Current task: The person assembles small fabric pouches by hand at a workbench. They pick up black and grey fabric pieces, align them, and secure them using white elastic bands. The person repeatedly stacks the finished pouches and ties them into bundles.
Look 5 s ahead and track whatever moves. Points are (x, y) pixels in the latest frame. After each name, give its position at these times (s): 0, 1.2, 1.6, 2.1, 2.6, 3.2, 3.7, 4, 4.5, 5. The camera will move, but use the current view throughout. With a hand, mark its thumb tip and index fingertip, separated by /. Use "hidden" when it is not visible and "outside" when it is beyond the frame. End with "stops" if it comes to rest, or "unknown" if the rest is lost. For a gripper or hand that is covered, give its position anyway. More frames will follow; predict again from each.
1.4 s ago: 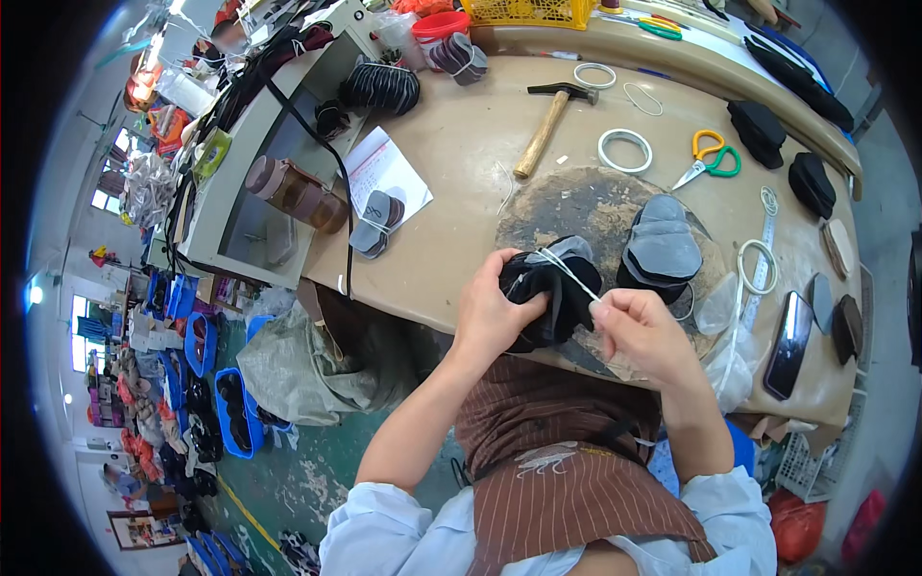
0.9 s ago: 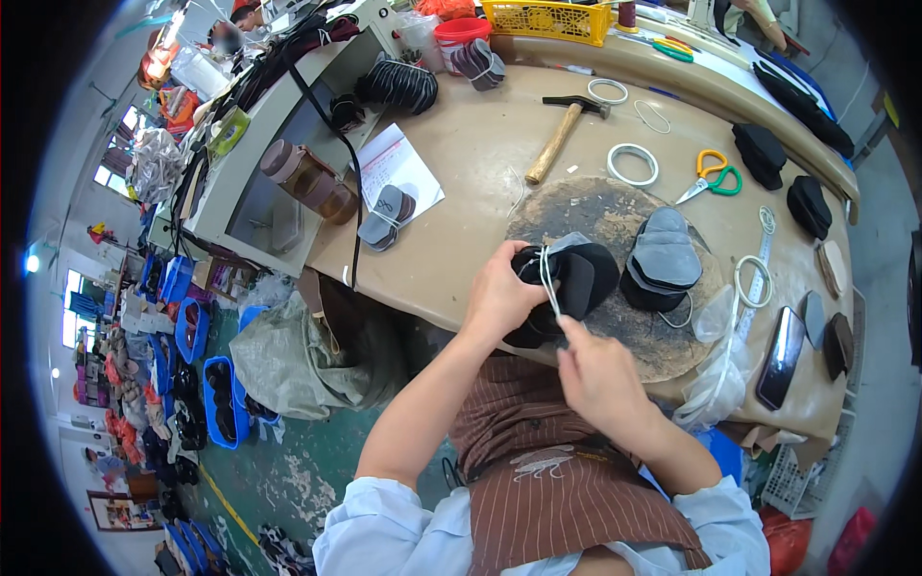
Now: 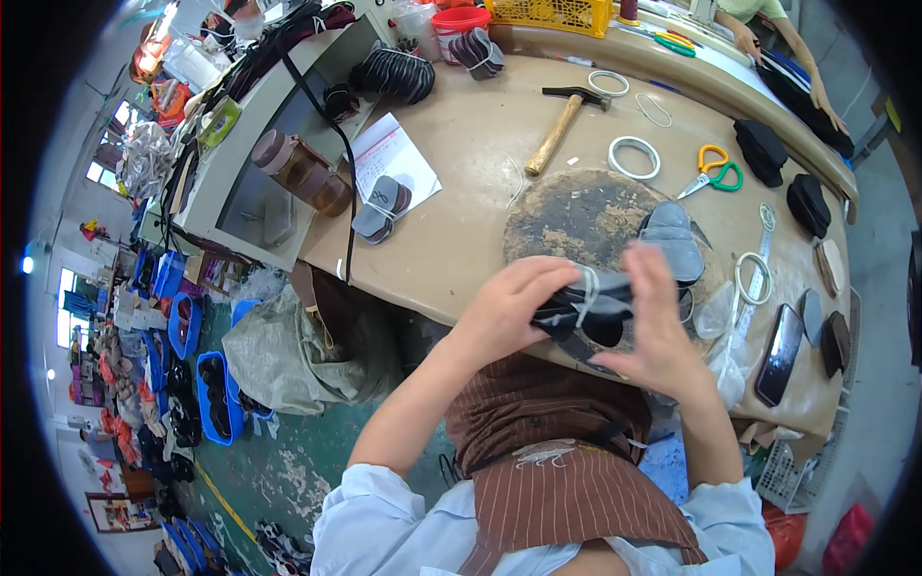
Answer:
tied bundle of black fabric pieces: (583, 305) (586, 308) (595, 291) (603, 280) (653, 87) (665, 107) stops
stack of grey and black fabric pieces: (673, 248) (673, 248) (673, 248) (673, 248) (673, 248) (673, 248) (680, 273) (670, 289) (659, 298) (670, 293)
left hand: (557, 330)/(573, 272) (567, 344)/(591, 299) (581, 329)/(592, 280) (581, 330)/(594, 269) (530, 299)/(494, 250) (609, 291)/(601, 266) (675, 302)/(646, 259) (661, 280)/(668, 240) (613, 266)/(608, 246) (632, 276)/(635, 262)
right hand: (606, 337)/(623, 256) (600, 338)/(608, 261) (600, 339)/(612, 253) (598, 333)/(615, 250) (670, 88)/(656, 95) (678, 223)/(677, 198) (673, 262)/(687, 235) (707, 304)/(714, 276) (682, 296)/(688, 275) (715, 276)/(714, 256)

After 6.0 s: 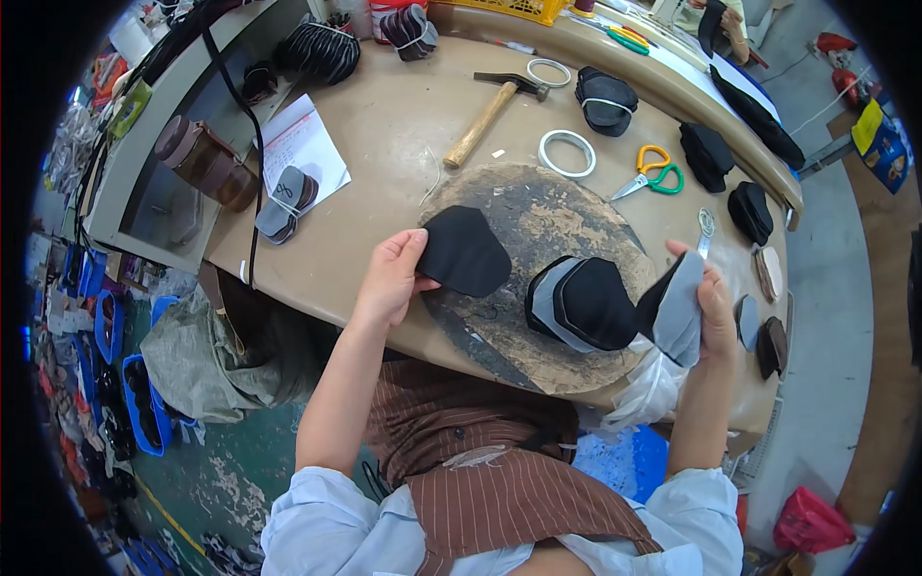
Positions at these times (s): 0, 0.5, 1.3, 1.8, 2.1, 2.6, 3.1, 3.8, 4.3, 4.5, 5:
stack of grey and black fabric pieces: (581, 304) (601, 305) (581, 305) (575, 293) stops
grey fabric piece: hidden hidden hidden (537, 288) (547, 304) (553, 330) (552, 339) (557, 343) (548, 351) (548, 352) (543, 361)
small bunch of grey fabric pieces: (674, 308) (687, 347) (673, 351) (632, 303) stops
left hand: (426, 233)/(439, 240) (590, 294)/(566, 258) (559, 281)/(557, 286) (534, 268)/(542, 277) (536, 294)/(531, 276) (534, 320)/(533, 307) (548, 340)/(557, 302) (546, 347)/(559, 299) (529, 360)/(549, 326) (528, 358)/(545, 336) (522, 372)/(540, 363)
right hand: (709, 282)/(676, 254) (708, 315)/(698, 296) (685, 322)/(674, 305) (549, 323)/(559, 293) (573, 434)/(567, 409) (577, 344)/(584, 290) (582, 323)/(574, 288) (574, 343)/(582, 330) (561, 360)/(568, 343) (558, 361)/(563, 344) (569, 370)/(562, 358)

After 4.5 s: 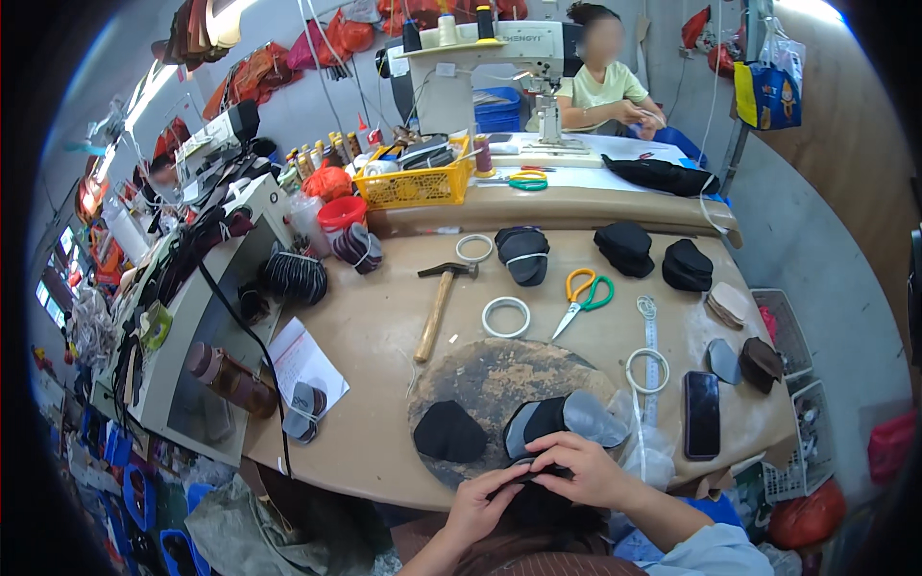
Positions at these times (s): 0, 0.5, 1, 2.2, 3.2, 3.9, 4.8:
grey fabric piece: (530, 478) (530, 486) (535, 494) (536, 498) (599, 434) (569, 449) (508, 345)
left hand: (519, 487)/(526, 467) (520, 499)/(531, 488) (523, 504)/(537, 496) (527, 517)/(546, 505) (528, 531)/(544, 521) (498, 443)/(484, 409) (484, 405)/(471, 375)
right hand: (539, 482)/(537, 469) (550, 485)/(542, 479) (554, 493)/(546, 489) (560, 491)/(550, 487) (634, 419)/(628, 415) (601, 427)/(590, 422) (570, 367)/(562, 343)

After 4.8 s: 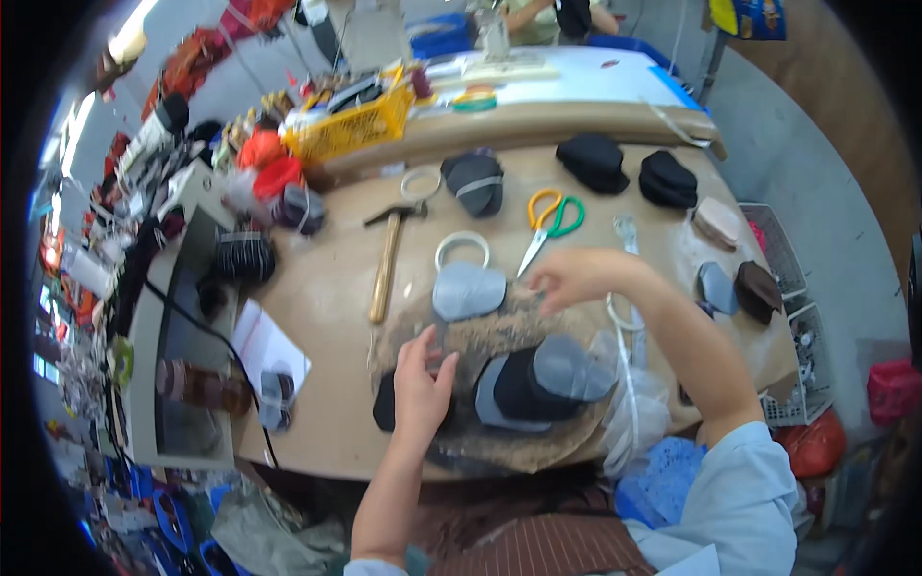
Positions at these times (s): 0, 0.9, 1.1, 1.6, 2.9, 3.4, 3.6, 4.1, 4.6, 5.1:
pile of black fabric pieces: (392, 400) (392, 400) (392, 400) (407, 398) stops
small bunch of grey fabric pieces: (571, 369) (582, 375) (586, 380) (616, 385) (543, 421) (543, 432) (540, 434) (543, 436) (540, 434) (496, 283)
left hand: (450, 358)/(430, 327) (485, 395)/(491, 374) (521, 381)/(509, 357) (390, 402)/(385, 388) (495, 437)/(507, 408) (505, 440)/(509, 414) (502, 442)/(507, 412) (505, 445)/(510, 417) (505, 439)/(509, 411) (506, 436)/(510, 411)
right hand: (540, 305)/(530, 276) (582, 380)/(568, 338) (591, 376)/(580, 352) (635, 359)/(624, 347) (559, 415)/(546, 406) (549, 441)/(549, 429) (548, 442)/(544, 424) (548, 441)/(544, 424) (556, 432)/(559, 426) (515, 327)/(491, 309)

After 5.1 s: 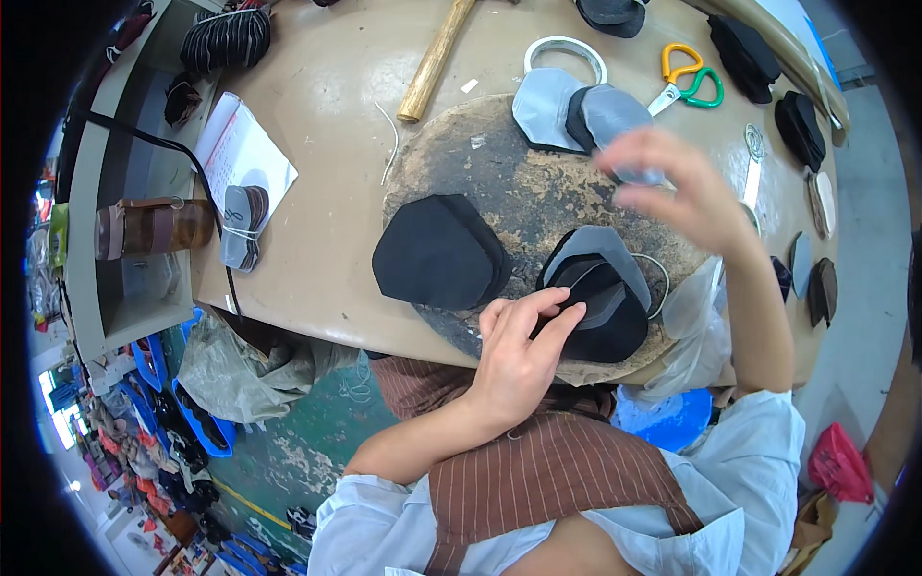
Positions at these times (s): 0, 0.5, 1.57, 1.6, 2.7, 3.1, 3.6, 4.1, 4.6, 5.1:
stack of grey and black fabric pieces: (598, 292) (595, 296) (594, 305) (594, 304) (593, 282) (593, 292) (606, 293) (620, 121) stops
pile of black fabric pieces: (439, 252) (439, 252) (443, 249) (444, 246) (432, 243) (432, 243) (432, 243) (434, 243) (443, 271) (557, 272)
left hand: (555, 331)/(578, 307) (554, 334)/(580, 309) (402, 246)/(381, 204) (404, 243)/(383, 203) (525, 353)/(521, 303) (479, 284)/(480, 239) (572, 289)/(567, 242) (411, 245)/(378, 199) (452, 297)/(384, 256) (501, 337)/(447, 278)
right hand: (625, 198)/(604, 160) (634, 280)/(602, 274) (612, 295)/(615, 273) (616, 300)/(617, 280) (684, 293)/(670, 281) (618, 293)/(621, 269) (644, 326)/(655, 334) (624, 111)/(623, 56) (460, 279)/(465, 214) (579, 316)/(587, 248)

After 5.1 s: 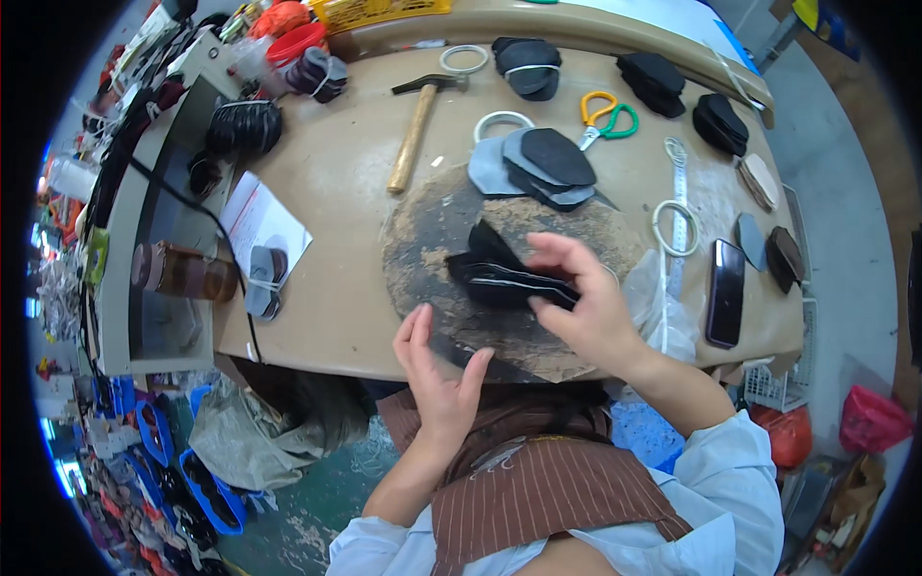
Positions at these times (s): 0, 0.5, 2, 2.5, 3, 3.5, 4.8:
pile of black fabric pieces: (507, 274) (556, 305) (436, 275) (436, 275) (436, 275) (436, 275) (450, 278)
white tape roll: (676, 229) (674, 226) (594, 321) (641, 359) (639, 328) (602, 348) (654, 388)
translucent plastic film: (655, 305) (655, 305) (570, 368) (557, 349) (580, 362) (563, 366) (604, 402)
left hand: (480, 346)/(431, 301) (541, 294)/(533, 269) (527, 337)/(515, 323) (501, 321)/(501, 307) (562, 360)/(550, 340) (534, 362)/(520, 343) (426, 256)/(421, 242)
right hand: (536, 310)/(528, 254) (664, 247)/(666, 224) (540, 321)/(535, 306) (577, 380)/(588, 378) (576, 336)/(561, 318) (553, 333)/(557, 323) (614, 424)/(607, 415)

